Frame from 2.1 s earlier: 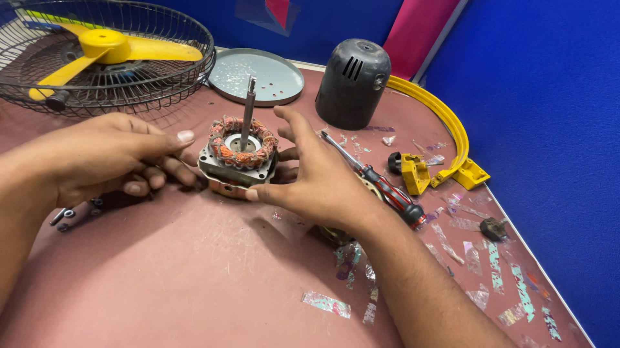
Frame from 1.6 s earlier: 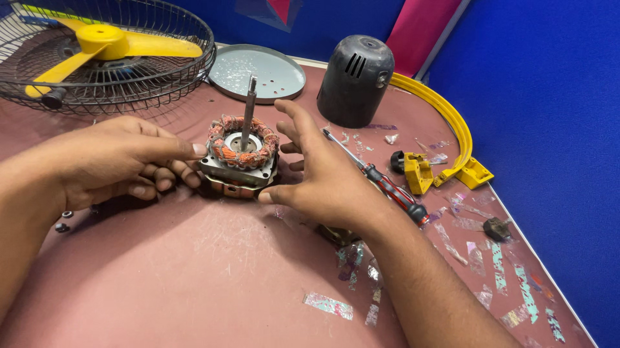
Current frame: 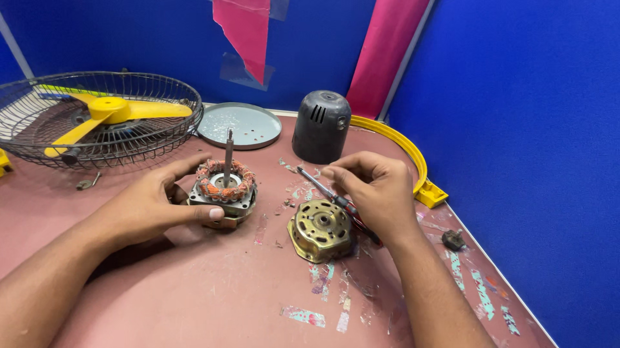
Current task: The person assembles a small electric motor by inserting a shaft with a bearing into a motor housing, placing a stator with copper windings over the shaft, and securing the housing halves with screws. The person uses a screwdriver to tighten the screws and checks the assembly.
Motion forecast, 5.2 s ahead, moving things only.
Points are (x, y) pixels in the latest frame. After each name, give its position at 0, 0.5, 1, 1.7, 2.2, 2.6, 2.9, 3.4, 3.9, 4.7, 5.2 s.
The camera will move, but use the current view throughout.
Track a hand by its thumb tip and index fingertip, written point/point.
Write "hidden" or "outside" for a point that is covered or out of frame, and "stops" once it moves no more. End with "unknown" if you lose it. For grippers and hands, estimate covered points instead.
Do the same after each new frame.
motor body with copper windings and shaft: (224, 193) (227, 191) (222, 193) (221, 208) stops
brass motor end cover: (322, 230) (318, 229) (332, 185) (345, 177) (308, 199) (289, 225) (279, 223) (271, 210) (296, 183) (303, 183) (282, 193)
left hand: (222, 213)/(212, 151) (241, 227)/(206, 143) (241, 229)/(207, 149) (222, 189)/(205, 151) (275, 196)/(277, 182) (282, 275)/(291, 181) (278, 271)/(277, 163) (274, 255)/(261, 146) (243, 218)/(239, 132) (260, 199)/(278, 165) (270, 217)/(274, 177)
right hand: (332, 172)/(332, 171) (315, 269)/(311, 182) (335, 195)/(350, 155) (385, 157)/(338, 155) (339, 174)/(290, 185) (322, 179)/(273, 212) (318, 179)/(269, 224) (322, 176)/(272, 217) (344, 171)/(299, 185) (348, 153)/(285, 185) (300, 205)/(314, 153)

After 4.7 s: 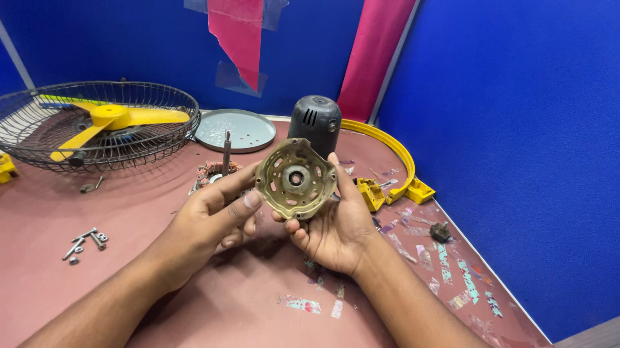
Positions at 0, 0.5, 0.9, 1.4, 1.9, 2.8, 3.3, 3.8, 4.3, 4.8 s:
brass motor end cover: (296, 179) (277, 186) (261, 195) (257, 195) (257, 193) (233, 124) (230, 135) (230, 143) (230, 165) (228, 182)
left hand: (256, 196)/(271, 164) (266, 213)/(268, 176) (257, 243)/(246, 161) (250, 237)/(242, 157) (248, 237)/(238, 154) (232, 151)/(220, 102) (226, 160)/(215, 113) (224, 168)/(214, 119) (209, 151)/(189, 108) (187, 142)/(208, 152)
right hand: (338, 152)/(279, 183) (294, 201)/(306, 153) (280, 247)/(284, 153) (275, 239)/(281, 164) (275, 233)/(276, 162) (245, 154)/(252, 114) (236, 164)/(247, 128) (235, 173)/(246, 138) (244, 177)/(282, 126) (274, 168)/(272, 146)

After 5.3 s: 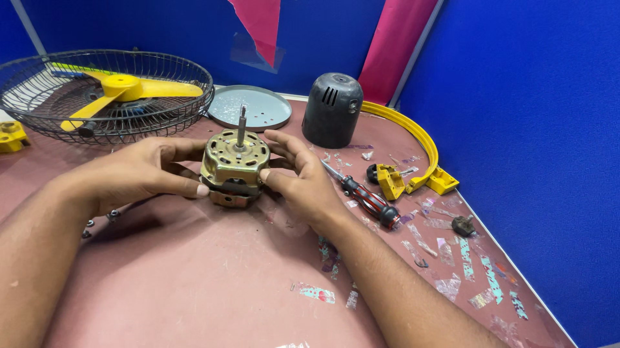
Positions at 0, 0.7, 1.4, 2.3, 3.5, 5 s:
motor body with copper windings and shaft: (233, 186) (230, 193) (235, 195) (237, 193) (241, 194) (233, 161)
brass motor end cover: (236, 159) (237, 164) (240, 168) (240, 168) (237, 173) (247, 175)
left hand: (203, 192)/(227, 152) (215, 204)/(216, 155) (213, 207)/(210, 156) (236, 209)/(234, 143) (206, 168)/(208, 157) (240, 201)/(230, 142)
right hand: (263, 175)/(265, 133) (248, 189)/(260, 128) (239, 203)/(257, 128) (280, 171)/(273, 167) (260, 168)/(268, 168) (263, 197)/(271, 123)

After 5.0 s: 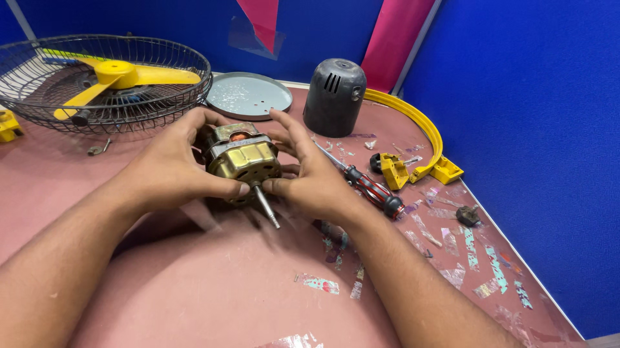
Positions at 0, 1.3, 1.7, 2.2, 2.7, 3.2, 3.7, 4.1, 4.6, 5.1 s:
brass motor end cover: (248, 164) (255, 150) (253, 142) (255, 142) (255, 143) (254, 142) (253, 150) (256, 157) stops
left hand: (241, 192)/(231, 130) (263, 181)/(205, 125) (260, 171)/(199, 128) (256, 176)/(199, 133) (256, 177)/(197, 135) (253, 176)/(197, 138) (222, 162)/(196, 142) (87, 112)/(91, 115) (107, 197)/(110, 186) (101, 200)/(110, 191)
right hand: (265, 187)/(273, 110) (321, 165)/(327, 165) (266, 158)/(261, 145) (259, 162)/(256, 155) (255, 160)/(257, 154) (265, 164)/(263, 152) (262, 156)/(262, 149) (275, 145)/(271, 133) (280, 146)/(277, 122) (279, 148)/(277, 127)

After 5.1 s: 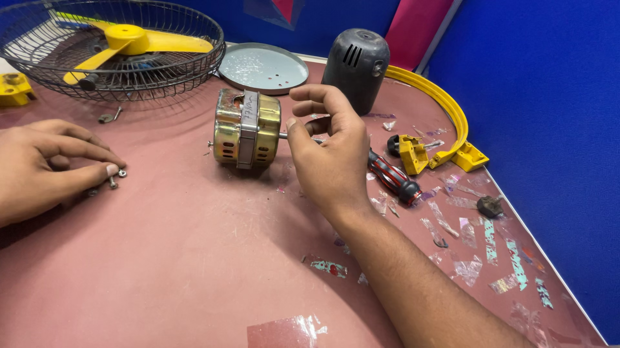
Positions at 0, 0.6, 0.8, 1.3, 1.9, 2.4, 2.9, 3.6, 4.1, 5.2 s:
motor body with copper windings and shaft: (242, 130) (242, 130) (242, 130) (245, 131) (243, 112) (243, 107) (243, 109) (245, 122) (244, 123) (239, 115)
brass motor end cover: (267, 130) (267, 130) (267, 130) (265, 136) (270, 98) (269, 93) (270, 95) (268, 121) (268, 120) (265, 108)
small steel nut: hidden hidden hidden (223, 116) (235, 117) (236, 116) hidden hidden hidden hidden
left hand: (107, 170)/(116, 160) (113, 151)/(111, 144) (101, 116)/(100, 115) (220, 121)/(214, 104) (225, 123)/(221, 110) (226, 127)/(219, 112) (226, 123)/(213, 105) (217, 122)/(197, 96) (225, 128)/(211, 106) (274, 139)/(215, 90)
right hand: (293, 122)/(292, 98) (292, 121)/(294, 98) (295, 121)/(294, 95) (269, 133)/(273, 106) (252, 145)/(251, 111) (249, 144)/(248, 108) (247, 144)/(250, 101) (282, 122)/(279, 101) (275, 130)/(269, 108) (273, 134)/(264, 115)

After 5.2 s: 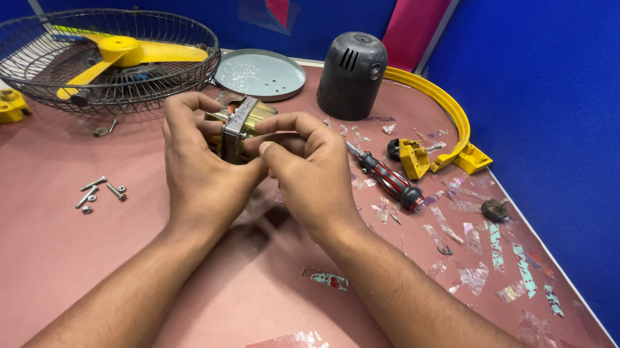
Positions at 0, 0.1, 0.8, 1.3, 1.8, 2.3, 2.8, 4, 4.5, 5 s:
motor body with copper windings and shaft: (232, 129) (230, 127) (231, 110) (234, 110) (232, 101) stops
brass motor end cover: (259, 121) (255, 119) (252, 115) (255, 115) (255, 107) stops
red and black screwdriver: (380, 174) (380, 174) (367, 163) (333, 164) (323, 160) (317, 162) (323, 158) (321, 155) (321, 158) (319, 151)
left hand: (269, 151)/(208, 105) (263, 150)/(204, 102) (247, 135)/(202, 89) (250, 138)/(204, 99) (248, 131)/(206, 94) (250, 133)/(202, 99) (248, 133)/(202, 100) stops
right hand: (267, 148)/(258, 128) (266, 148)/(259, 129) (377, 184)/(375, 159) (342, 183)/(341, 160) (336, 181)/(336, 153) (328, 179)/(326, 157) (333, 177)/(346, 155) (332, 173)/(350, 158) (329, 180)/(353, 156) (328, 171)/(342, 148)

